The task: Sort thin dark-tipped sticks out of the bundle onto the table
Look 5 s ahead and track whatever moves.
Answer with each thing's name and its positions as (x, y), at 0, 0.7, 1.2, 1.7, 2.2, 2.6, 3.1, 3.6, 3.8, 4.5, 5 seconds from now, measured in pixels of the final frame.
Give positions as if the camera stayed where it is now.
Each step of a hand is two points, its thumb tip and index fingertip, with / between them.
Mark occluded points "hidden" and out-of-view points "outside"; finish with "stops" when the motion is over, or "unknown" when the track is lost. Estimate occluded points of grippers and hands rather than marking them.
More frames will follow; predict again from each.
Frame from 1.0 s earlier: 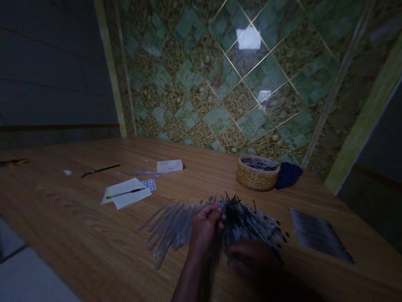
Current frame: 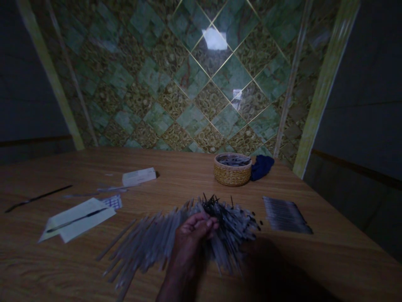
clear plastic sleeve: (219, 231) (218, 230) (218, 229) (218, 230) (222, 230) (223, 231) (223, 235) (223, 238) (224, 238) (228, 238) (216, 237)
left hand: (213, 221)/(209, 219) (212, 219)/(207, 219) (216, 222)/(212, 223) (215, 222)/(211, 223) (220, 223)/(215, 225) (223, 225)/(217, 227) (224, 227)/(219, 230) (225, 231)/(221, 233) (227, 233)/(223, 234) (231, 231)/(226, 234) (217, 220)/(218, 222)
right hand: (246, 258)/(242, 258) (250, 258)/(245, 258) (246, 260)/(246, 259) (243, 261)/(241, 258) (245, 260)/(244, 258) (246, 261)/(245, 259) (239, 258)/(240, 257) (241, 257)/(242, 259) (242, 257)/(243, 260) (244, 254)/(245, 258) (255, 231)/(254, 237)

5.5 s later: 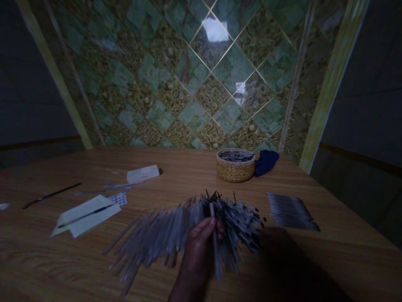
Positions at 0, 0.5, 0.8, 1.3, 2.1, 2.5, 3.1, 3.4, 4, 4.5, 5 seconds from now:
clear plastic sleeve: (215, 240) (214, 239) (213, 241) (226, 237) (233, 239) (243, 248) (239, 241) (240, 242) (243, 237) (245, 241) (246, 244)
thin dark stick: hidden hidden hidden (264, 237) (264, 224) (260, 231) (253, 234) (252, 235) (249, 228) (249, 233) (249, 241)
left hand: (217, 220)/(221, 228) (218, 221)/(221, 222) (219, 222)/(221, 223) (232, 236)/(235, 238) (240, 249)/(242, 253) (246, 262)/(247, 269) (238, 242)/(241, 245) (239, 243)/(241, 247) (243, 248)/(246, 253) (245, 254)/(249, 260) (246, 256)/(249, 267)
right hand: (263, 237)/(262, 247) (256, 242)/(253, 252) (254, 257)/(250, 260) (288, 244)/(281, 251) (297, 223)/(288, 230) (285, 221)/(280, 229) (266, 241)/(265, 248) (260, 243)/(259, 250) (256, 224)/(254, 220) (253, 232)/(252, 231) (254, 241)/(256, 240)

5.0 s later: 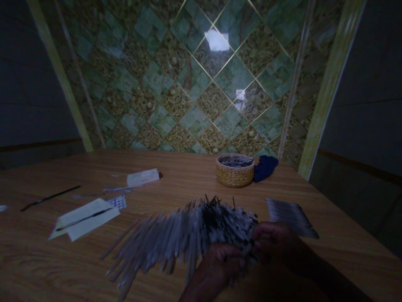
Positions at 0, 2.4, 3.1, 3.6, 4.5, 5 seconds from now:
clear plastic sleeve: (246, 250) (250, 259) (247, 255) (235, 244) (265, 222) (277, 213)
thin dark stick: (248, 247) (250, 259) (247, 255) (235, 244) (265, 222) (277, 213)
left hand: (245, 261)/(248, 274) (250, 272)/(244, 279) (247, 264)/(243, 277) (237, 244)/(230, 251) (233, 237)/(236, 247) (231, 239)/(233, 252)
right hand: (254, 246)/(256, 245) (255, 249)/(258, 265) (252, 247)/(249, 249) (242, 264)/(242, 267) (241, 266)/(238, 254) (283, 201)/(279, 202)

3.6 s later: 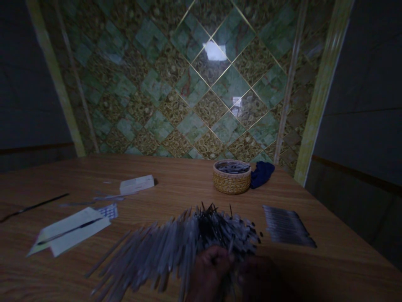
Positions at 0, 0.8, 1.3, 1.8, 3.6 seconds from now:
clear plastic sleeve: (233, 256) (263, 231) (275, 222) (272, 223) hidden
thin dark stick: (233, 256) (263, 231) (275, 222) (272, 223) hidden
left hand: (235, 256)/(228, 265) (231, 248)/(234, 259) (229, 250)/(231, 265) (232, 250)/(233, 265) (180, 240)/(181, 236)
right hand: (241, 279)/(240, 281) (239, 280)/(236, 267) (281, 209)/(276, 210) (279, 210)/(275, 211) (241, 262)/(228, 261)

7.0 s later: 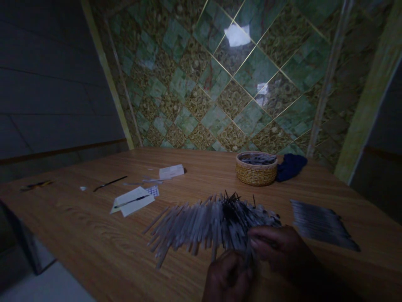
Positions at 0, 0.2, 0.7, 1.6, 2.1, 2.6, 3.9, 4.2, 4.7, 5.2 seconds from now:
clear plastic sleeve: (249, 253) (250, 255) (242, 266) (260, 262) (260, 265) (262, 269) (226, 262) (227, 263) (229, 260) (237, 266)
left hand: (250, 272)/(249, 281) (250, 264)/(246, 273) (240, 265)/(239, 265) (251, 277)/(259, 281) (252, 277)/(260, 285) (256, 281)/(261, 292) (221, 252)/(218, 246) (222, 253)/(220, 246) (227, 258)/(224, 249) (239, 266)/(237, 261)
right hand: (254, 243)/(249, 248) (262, 237)/(260, 246) (277, 258)/(269, 257) (273, 256)/(268, 258) (271, 260)/(268, 263) (274, 266)/(269, 269) (240, 292)/(244, 292) (239, 289)/(244, 292) (242, 282)/(246, 285) (245, 286)/(248, 291)

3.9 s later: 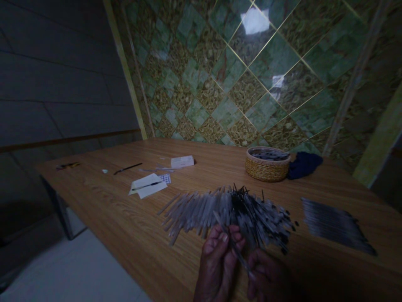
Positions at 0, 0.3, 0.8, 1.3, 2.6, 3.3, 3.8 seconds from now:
clear plastic sleeve: (234, 245) (235, 246) (237, 244) (244, 250) (242, 250) (248, 250) (249, 247)
left hand: (230, 235)/(227, 230) (231, 236)/(229, 230) (236, 241)/(233, 234) (247, 250)/(244, 245) (244, 249)/(244, 247) (249, 258)/(249, 265) (253, 258)/(250, 268)
right hand: (246, 273)/(249, 274) (245, 270)/(249, 273) (248, 264)/(251, 268) (250, 268)/(253, 274) (274, 250)/(274, 256) (287, 247)/(282, 250) (285, 247)/(281, 250)

